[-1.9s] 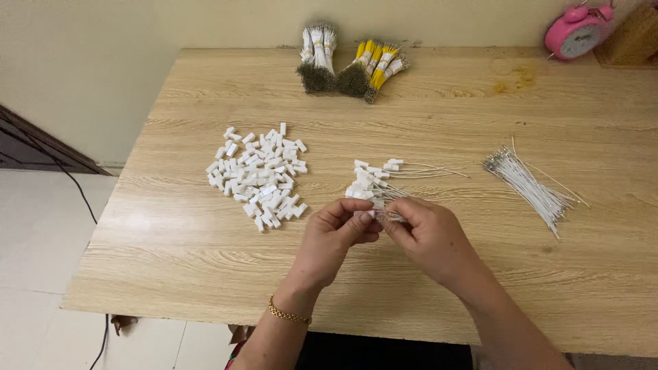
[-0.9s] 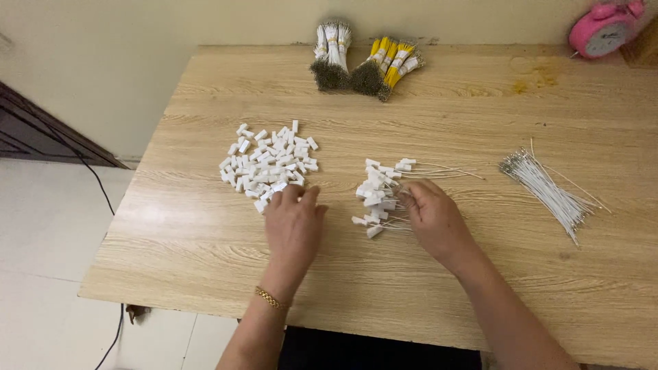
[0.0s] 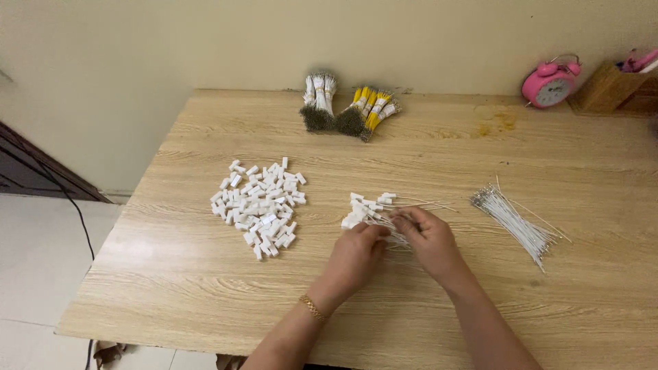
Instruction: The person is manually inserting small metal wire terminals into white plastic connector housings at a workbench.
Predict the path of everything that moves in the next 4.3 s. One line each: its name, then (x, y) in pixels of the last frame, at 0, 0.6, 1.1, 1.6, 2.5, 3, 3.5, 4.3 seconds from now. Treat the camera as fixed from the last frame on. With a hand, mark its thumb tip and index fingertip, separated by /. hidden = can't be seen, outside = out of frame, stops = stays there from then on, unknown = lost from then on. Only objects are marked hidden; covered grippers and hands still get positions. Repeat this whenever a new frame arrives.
small bunch of white wires: (399, 216) (405, 208) (387, 212) (392, 214) (388, 214) (383, 216) (400, 195) (395, 206)
left hand: (382, 239)/(386, 231) (370, 217)/(374, 204) (372, 221)/(380, 208) (355, 206)/(356, 201) (358, 210)/(356, 205) (363, 213)/(357, 206) (303, 179)/(298, 169) (363, 207)/(364, 190)
right hand: (398, 220)/(392, 214) (396, 211)/(391, 207) (379, 216)/(376, 208) (381, 218)/(383, 211) (379, 218)/(380, 213) (378, 220)/(380, 213) (394, 201)/(392, 190) (386, 207)/(384, 204)

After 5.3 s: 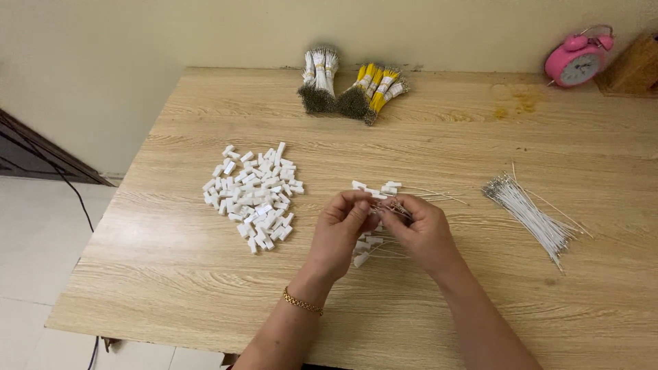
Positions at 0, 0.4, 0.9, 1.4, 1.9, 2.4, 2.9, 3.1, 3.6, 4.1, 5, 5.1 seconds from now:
small bunch of white wires: (397, 211) (399, 210) (395, 210) (391, 212) (396, 198) (408, 192) (402, 210) (398, 209) (398, 211) (398, 210) (388, 214) (386, 214)
white plastic connector: (367, 207) (366, 204) (367, 202) (369, 204) (387, 188) (378, 169) stops
left hand: (364, 202)/(369, 199) (353, 197)/(359, 188) (355, 198)/(356, 193) (365, 200)/(368, 194) (299, 191)/(305, 183) (302, 200)/(302, 190) (326, 206)/(324, 201) (356, 200)/(356, 188) (353, 195)/(358, 191) (353, 198)/(357, 194) (359, 202)/(358, 200) (362, 203)/(362, 201)
right hand: (382, 214)/(379, 206) (382, 214)/(382, 208) (382, 213)/(382, 209) (379, 214)/(380, 211) (397, 205)/(388, 193) (405, 198)/(408, 190) (386, 214)/(389, 210) (384, 214)/(385, 209) (383, 211)/(383, 211) (386, 213)/(386, 209) (381, 218)/(383, 211) (380, 218)/(383, 212)

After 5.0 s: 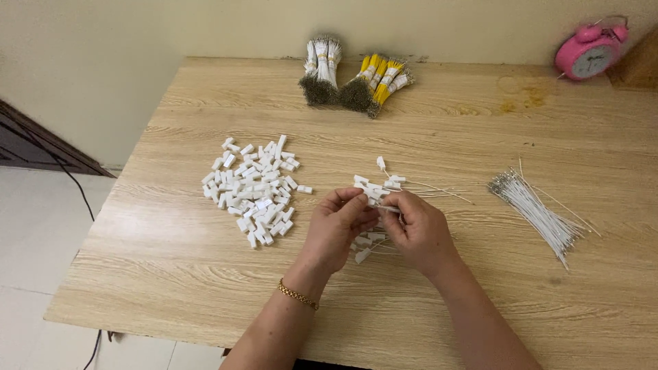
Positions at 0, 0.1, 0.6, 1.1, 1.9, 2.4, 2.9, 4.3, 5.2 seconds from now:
small bunch of white wires: (390, 209) (388, 208) (389, 197) (401, 199) (396, 204) (395, 203) (382, 197) (493, 175) (396, 208)
white plastic connector: (304, 189) (304, 189) (325, 192) (347, 194) (365, 201) (366, 199) hidden hidden hidden
left hand: (360, 196)/(360, 194) (363, 197)/(364, 195) (314, 190)/(310, 179) (354, 201)/(354, 190) (364, 204)/(367, 194) (365, 201)/(368, 194) (346, 192)/(334, 171) (390, 207)/(393, 196) (368, 191)/(371, 177)
right hand: (383, 212)/(385, 205) (382, 213)/(385, 206) (385, 204)/(382, 198) (391, 202)/(388, 196) (385, 212)/(384, 204) (384, 206)/(382, 200) (381, 204)/(378, 207) (469, 166)/(467, 167) (383, 213)/(382, 208)

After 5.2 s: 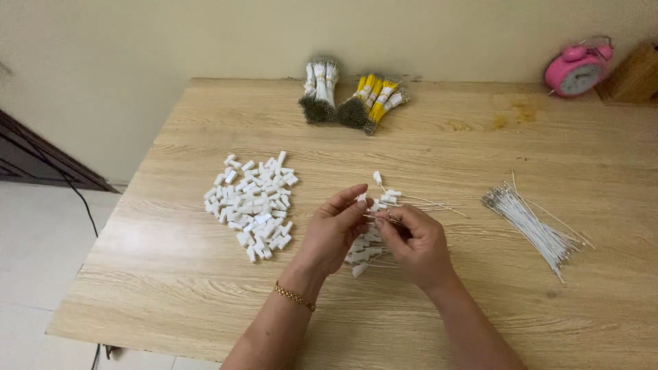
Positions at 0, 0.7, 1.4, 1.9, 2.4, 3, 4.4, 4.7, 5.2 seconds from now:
small bunch of white wires: (391, 220) (393, 218) (387, 221) (384, 206) (400, 203) (393, 220) stops
left hand: (363, 204)/(366, 190) (360, 207)/(361, 200) (364, 211)/(361, 206) (291, 154)/(276, 146) (306, 147)/(300, 142) (366, 209)/(370, 207) (346, 203)/(356, 202) (348, 207)/(356, 206) (352, 208)/(359, 207)
right hand: (378, 225)/(377, 221) (380, 220)/(386, 215) (377, 223)/(378, 223) (384, 214)/(380, 211) (399, 214)/(408, 207) (383, 222)/(381, 215) (382, 223)/(383, 220) stops

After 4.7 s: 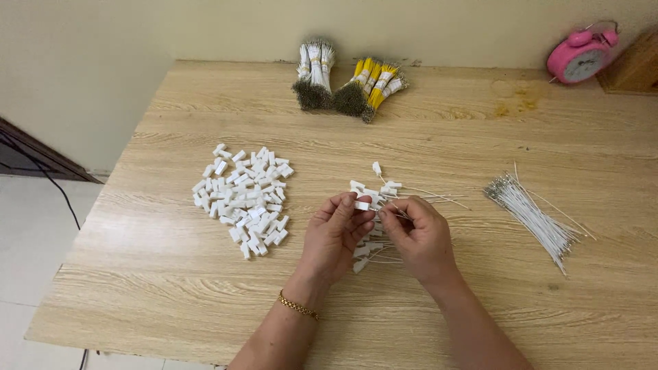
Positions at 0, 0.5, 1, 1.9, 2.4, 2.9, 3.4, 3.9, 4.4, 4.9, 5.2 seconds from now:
small bunch of white wires: (397, 214) (395, 212) (385, 205) (396, 198) (393, 210) (398, 207) (400, 205) (393, 206) (389, 196) (388, 189) hidden
white plastic connector: hidden hidden hidden hidden (299, 187) (299, 187) (299, 187) (299, 187) (320, 190) (343, 194) (358, 196)
left hand: (346, 199)/(354, 198) (350, 199)/(357, 199) (353, 194)/(357, 190) (329, 177)/(331, 177) (377, 207)/(380, 206) (360, 200)/(370, 187) (361, 201)/(368, 197) (362, 198)/(369, 197) (330, 184)/(323, 167) (347, 191)/(352, 180) (347, 186)/(355, 181)
right hand: (382, 215)/(385, 214) (381, 214)/(381, 213) (380, 212)/(382, 214) (389, 205)/(392, 191) (381, 212)/(381, 209) (387, 208)/(387, 202) (388, 208)/(391, 203) (385, 210)/(388, 210) (388, 204)/(383, 198) (396, 196)/(393, 189) (388, 203)/(387, 197)

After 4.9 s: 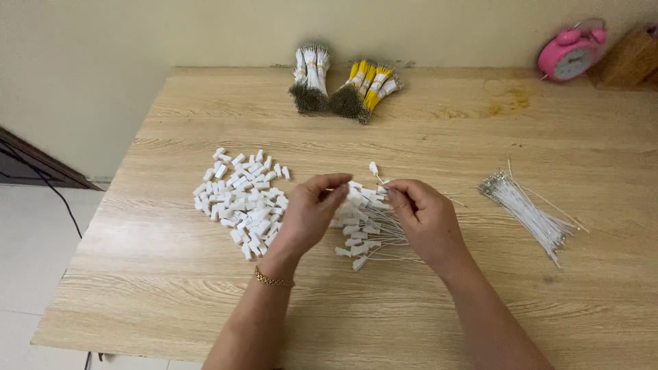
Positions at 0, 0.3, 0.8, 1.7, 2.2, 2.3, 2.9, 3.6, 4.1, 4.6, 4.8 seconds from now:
small bunch of white wires: hidden hidden hidden hidden hidden hidden (521, 188) (556, 168) (607, 167) (591, 168) (471, 196)
white plastic connector: (341, 192) (356, 193) (359, 198) (369, 203) (373, 202) (380, 201) hidden hidden hidden hidden hidden
pile of wires with white connectors: (369, 223) (369, 223) (369, 223) (369, 223) (369, 223) (369, 223) (386, 206) (368, 195) stops
left hand: (345, 189)/(349, 179) (345, 184)/(352, 179) (345, 186)/(353, 189) (354, 197)/(358, 198) (367, 207)/(364, 203) (374, 208)/(367, 203) (395, 241)/(400, 208) (456, 255)/(466, 211) (561, 271)/(556, 209) (522, 192)/(513, 151) (453, 152)/(456, 127)
right hand: (393, 192)/(390, 186) (386, 200)/(384, 194) (381, 207)/(384, 201) (378, 210)/(383, 206) (389, 210)/(390, 205) (425, 189)/(424, 185) (519, 191)/(531, 191) (555, 179)/(557, 171) (613, 164)/(600, 163) (589, 185)/(563, 173) (483, 206)/(482, 199)

